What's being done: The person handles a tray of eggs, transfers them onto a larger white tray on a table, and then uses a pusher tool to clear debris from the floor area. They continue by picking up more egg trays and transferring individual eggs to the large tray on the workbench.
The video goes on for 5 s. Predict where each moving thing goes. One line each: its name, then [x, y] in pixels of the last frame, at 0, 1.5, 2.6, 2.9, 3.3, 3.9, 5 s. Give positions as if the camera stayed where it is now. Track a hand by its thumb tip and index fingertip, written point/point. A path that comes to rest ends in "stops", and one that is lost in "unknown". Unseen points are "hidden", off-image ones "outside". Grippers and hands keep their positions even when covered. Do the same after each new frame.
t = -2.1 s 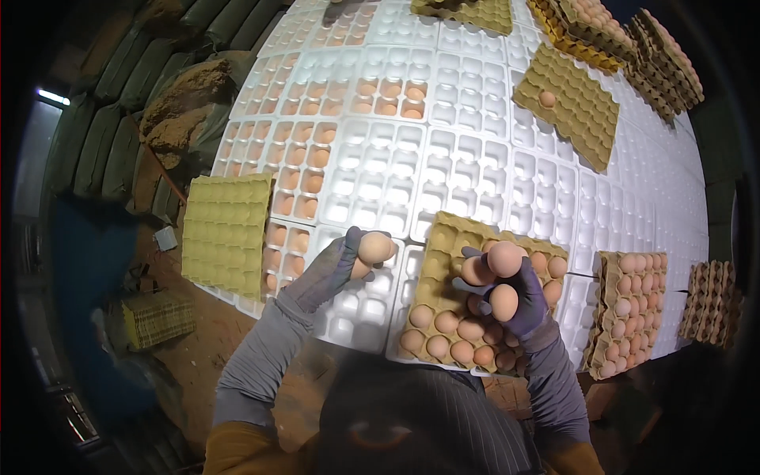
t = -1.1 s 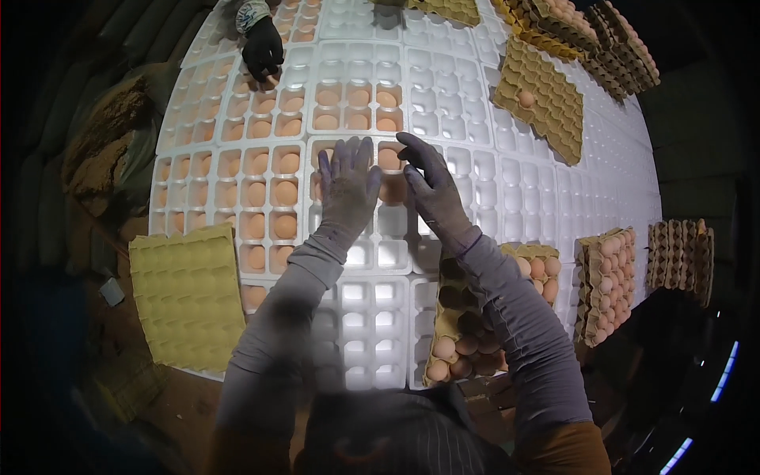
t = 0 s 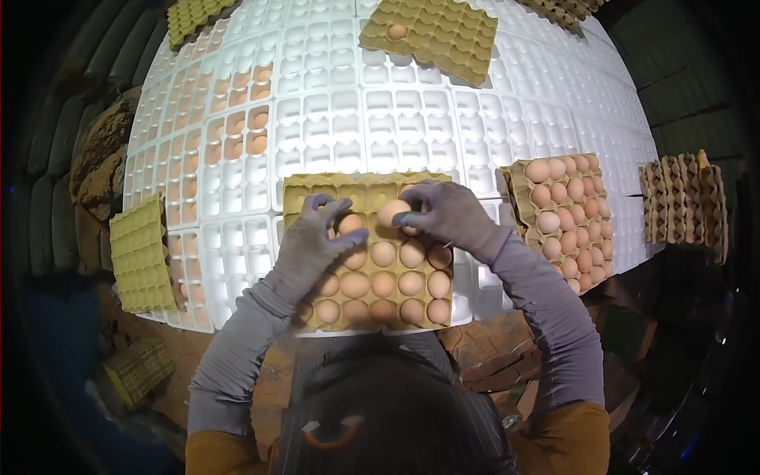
handful of brown eggs: [349, 226] [200, 176] [217, 196] stops
handful of brown eggs: [395, 215] [262, 154] [251, 180] stops
handful of brown eggs: hidden hidden hidden [284, 291] [310, 285] [257, 310] [219, 246]
handful of brown eggs: hidden hidden hidden [360, 280] [384, 276] [352, 300] [253, 253]
left hand: [360, 232]/[344, 205] [214, 189]/[208, 175] [312, 299]/[315, 273] [291, 277]/[296, 264] [316, 284]/[315, 276] [223, 297]/[271, 295] [256, 261]/[245, 235]
right hand: [412, 219]/[410, 206] [264, 165]/[270, 153] [356, 267]/[346, 239] [353, 298]/[368, 276] [381, 274]/[359, 264] [348, 298]/[346, 290] [265, 282]/[250, 248]

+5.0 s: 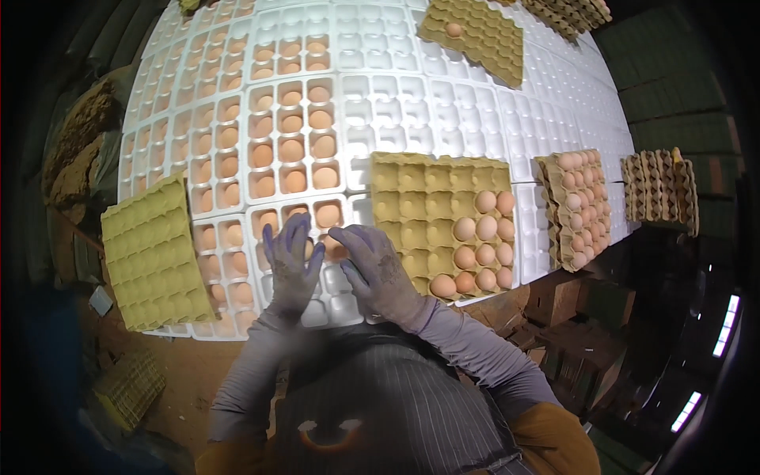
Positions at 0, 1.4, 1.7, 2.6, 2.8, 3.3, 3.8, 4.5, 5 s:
yellow-green cardboard egg tray: [444, 223] [444, 223] [444, 223] [444, 223] [444, 223] [435, 227] [586, 183] stops
handful of brown eggs: hidden [434, 241] [433, 283] [279, 294] [279, 297] hidden hidden hidden hidden
handful of brown eggs: hidden [490, 214] [513, 238] [329, 283] [334, 287] hidden hidden hidden hidden
handful of brown eggs: hidden hidden hidden hidden hidden [436, 287] [436, 287] [540, 198] [585, 217]
handful of brown eggs: hidden hidden hidden hidden hidden [486, 261] [486, 261] [596, 207] [596, 231]
left hand: [316, 247]/[306, 218] [447, 266]/[445, 240] [427, 267]/[438, 262] [306, 318]/[286, 294] [327, 293]/[310, 268] [371, 281]/[346, 255] [561, 193]/[544, 163] [603, 178]/[598, 188] [613, 231]/[614, 220]
right hand: [346, 267]/[336, 229] [495, 229]/[494, 214] [533, 213]/[494, 219] [327, 312]/[312, 289] [346, 314]/[329, 286] [499, 259]/[493, 239] [621, 222]/[614, 206] [627, 197]/[617, 198] [608, 246]/[612, 227]

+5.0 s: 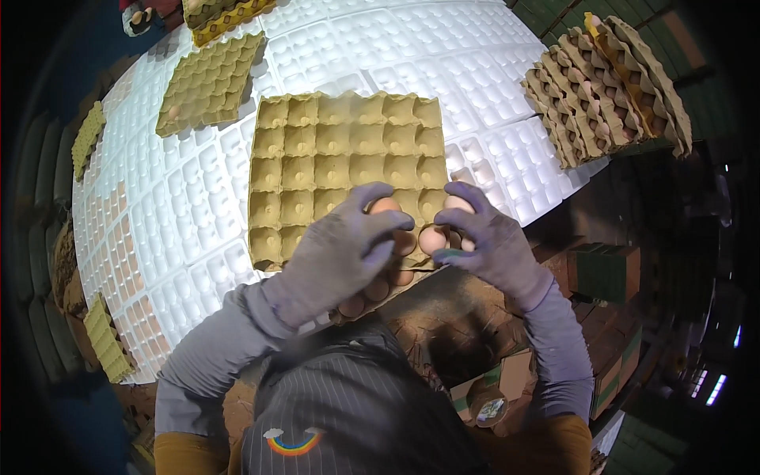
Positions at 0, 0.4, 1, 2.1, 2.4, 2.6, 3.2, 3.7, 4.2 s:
yellow-green cardboard egg tray: [348, 178] [348, 178] [348, 178] [348, 178] [348, 178] [346, 176] [94, 326] [106, 343] [111, 333]
handful of brown eggs: [389, 221] [312, 269] [195, 364] [185, 354] stops
handful of brown eggs: [451, 226] [455, 267] [218, 351] [196, 341] stops
left hand: [392, 246]/[400, 220] [263, 250]/[331, 261] [198, 377]/[180, 361] [182, 322]/[170, 305] [211, 293]/[192, 268] [280, 238]/[263, 209] [115, 360]/[115, 359] [123, 358]/[121, 357] [131, 361]/[131, 361]
right hand: [442, 258]/[441, 222] [483, 244]/[429, 241] [217, 370]/[197, 354] [202, 338]/[195, 331] [385, 227]/[393, 180] [460, 196]/[459, 166] [173, 350]/[140, 305] [197, 340]/[174, 304] [199, 352]/[178, 321]

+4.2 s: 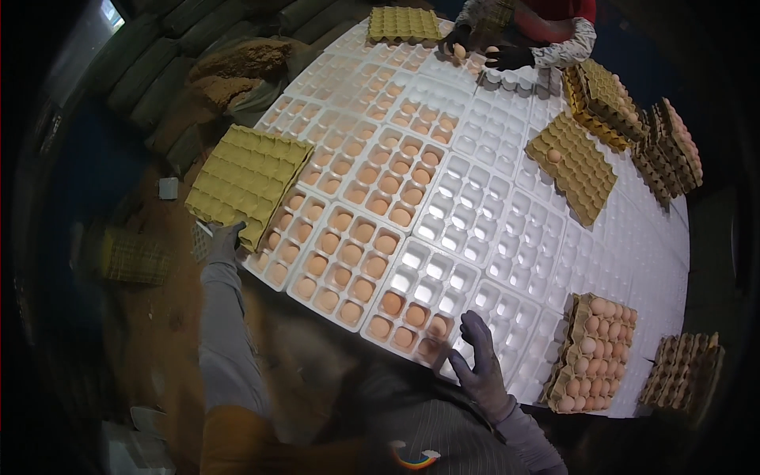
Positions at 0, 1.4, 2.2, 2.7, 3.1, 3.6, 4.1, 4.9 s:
tan cardboard tray of eggs: [594, 354] [589, 342] [580, 344] stops
handful of brown eggs: hidden [581, 296] [563, 303] [555, 303] [503, 335] [396, 262] hidden hidden
handful of brown eggs: hidden [596, 306] [579, 309] [574, 324] [588, 335] [440, 289] [451, 283] hidden
left hand: [240, 227]/[234, 224] [566, 304]/[563, 283] [561, 314]/[568, 288] [561, 324]/[565, 306] [517, 353]/[509, 324] [405, 272]/[406, 252] [445, 255]/[449, 230] [614, 283]/[610, 282]
right hand: [452, 354]/[467, 317] [618, 339]/[627, 324] [580, 317]/[586, 305] [573, 337]/[577, 325] [583, 349]/[589, 328] [431, 306]/[430, 289] [460, 283]/[466, 259] [611, 313]/[618, 298]

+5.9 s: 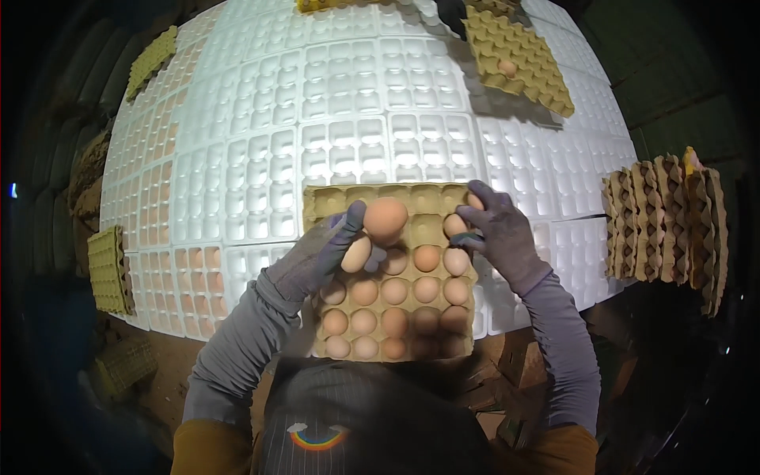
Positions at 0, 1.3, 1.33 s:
handful of brown eggs: [375, 232] [193, 209] [193, 209]
handful of brown eggs: [463, 216] [211, 204] [211, 204]
left hand: [366, 202]/[398, 218] [197, 196]/[198, 183] [199, 193]/[200, 179]
right hand: [462, 235]/[463, 212] [211, 190]/[203, 172] [212, 196]/[204, 177]

